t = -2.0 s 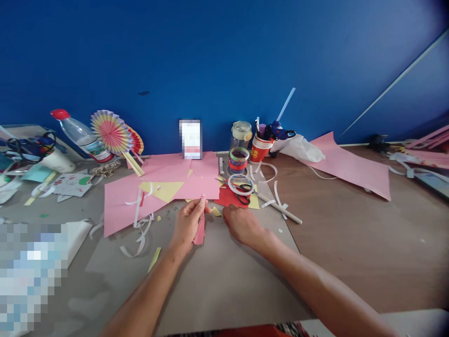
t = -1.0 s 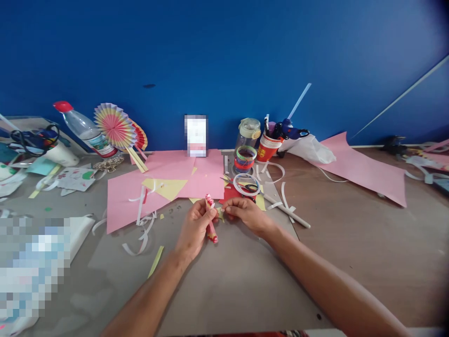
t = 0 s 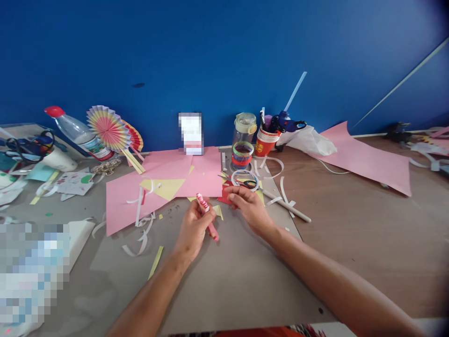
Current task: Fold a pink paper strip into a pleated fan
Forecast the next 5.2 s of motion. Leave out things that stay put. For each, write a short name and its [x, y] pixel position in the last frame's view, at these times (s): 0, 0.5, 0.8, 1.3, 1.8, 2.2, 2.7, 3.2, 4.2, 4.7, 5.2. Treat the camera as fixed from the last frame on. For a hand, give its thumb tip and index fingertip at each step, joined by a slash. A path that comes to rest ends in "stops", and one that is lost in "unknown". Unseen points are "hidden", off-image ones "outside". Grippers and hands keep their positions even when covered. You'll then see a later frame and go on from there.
pleated pink paper fan: [208, 217] [211, 220] [210, 220] [211, 222] [209, 223] stops
left hand: [217, 210]/[211, 203] [214, 208]/[213, 203] [213, 209]/[212, 207] [216, 212]/[214, 209] [209, 206]/[210, 206] [209, 206]/[207, 211] stops
right hand: [227, 196]/[223, 193] [221, 205]/[220, 205] [230, 198]/[231, 201] [235, 200]/[229, 198] [227, 203]/[228, 209] [225, 210]/[225, 213] [229, 199]/[229, 200] [228, 199]/[226, 186] [233, 196]/[232, 200] [236, 192]/[233, 193] [220, 211]/[217, 201]

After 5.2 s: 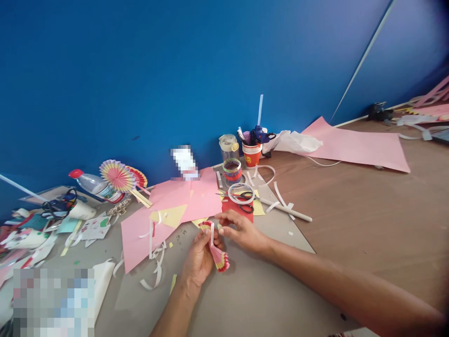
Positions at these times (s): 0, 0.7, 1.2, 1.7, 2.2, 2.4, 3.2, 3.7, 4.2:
pleated pink paper fan: [213, 246] [225, 251] [227, 241] [227, 243] [220, 236] [220, 237] [221, 238] stops
left hand: [211, 229]/[212, 230] [221, 235]/[226, 238] [231, 240]/[231, 238] [231, 239]/[229, 240] [222, 232]/[218, 234] [220, 233]/[219, 234] [221, 235]/[220, 240] [224, 239]/[221, 242] [226, 239]/[222, 243]
right hand: [220, 230]/[216, 220] [218, 229]/[220, 228] [222, 216]/[229, 217] [223, 218]/[225, 211] [223, 236]/[222, 239] [222, 232]/[224, 237] [223, 233]/[223, 238] [225, 233]/[227, 240] [229, 234]/[228, 241]

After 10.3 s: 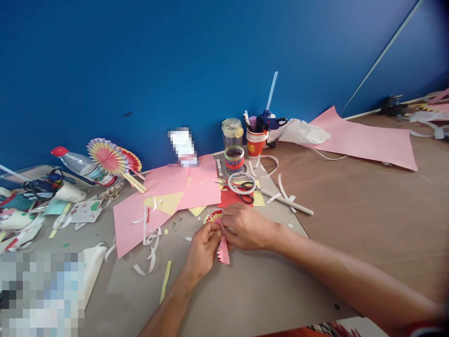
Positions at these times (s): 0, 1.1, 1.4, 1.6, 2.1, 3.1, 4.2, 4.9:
pleated pink paper fan: [222, 236] [222, 237] [223, 237] [222, 235] [218, 234] [214, 225] [203, 208] [206, 202]
left hand: [226, 228]/[223, 235] [226, 229]/[224, 235] [227, 231]/[224, 236] [225, 229]/[223, 233] [220, 227]/[220, 231] [214, 224]/[216, 228] [211, 223]/[217, 221] [208, 223]/[213, 220]
right hand: [224, 229]/[230, 231] [224, 230]/[231, 232] [225, 230]/[233, 233] [227, 225]/[232, 232] [223, 221]/[214, 199] [222, 224]/[219, 221] [217, 217]/[219, 215] [215, 224]/[212, 224]

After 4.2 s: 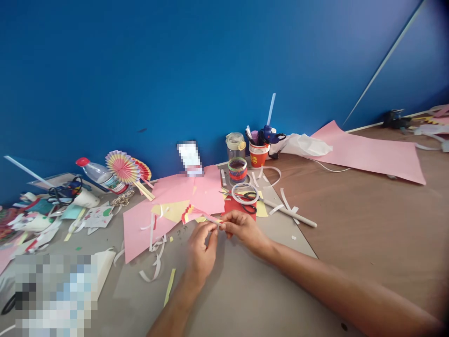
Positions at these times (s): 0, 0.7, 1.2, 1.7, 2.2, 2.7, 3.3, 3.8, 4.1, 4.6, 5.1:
right hand: [220, 226]/[222, 224] [217, 233]/[215, 232] [217, 230]/[216, 232] [217, 230]/[216, 231] [217, 231]/[216, 232] [218, 231]/[217, 232] stops

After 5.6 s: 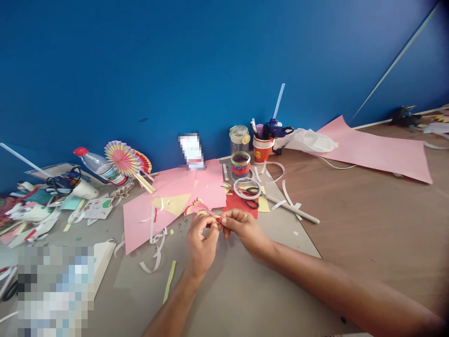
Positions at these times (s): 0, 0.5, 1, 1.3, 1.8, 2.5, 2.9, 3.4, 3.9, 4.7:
pleated pink paper fan: [206, 210] [210, 209] [203, 212] [204, 213] [214, 198] [219, 193] [217, 196] [211, 208] [211, 218] [218, 231]
white tape backing strip: hidden hidden [216, 224] [214, 224] [207, 225] [201, 216] hidden hidden hidden hidden
left hand: [215, 223]/[218, 228] [216, 225]/[218, 231] [215, 225]/[216, 231] [212, 226]/[212, 233] [209, 228]/[208, 229] [191, 222]/[196, 221] [208, 218]/[210, 214] [198, 213]/[195, 207] [208, 222]/[203, 215] [213, 232]/[216, 234]
right hand: [220, 219]/[220, 224] [219, 226]/[217, 225] [219, 221]/[220, 223] [222, 218]/[223, 220] [233, 202]/[233, 204] [239, 196]/[240, 197] [238, 199]/[239, 199] [233, 207]/[234, 208] [231, 209]/[234, 211] [223, 218]/[228, 223]

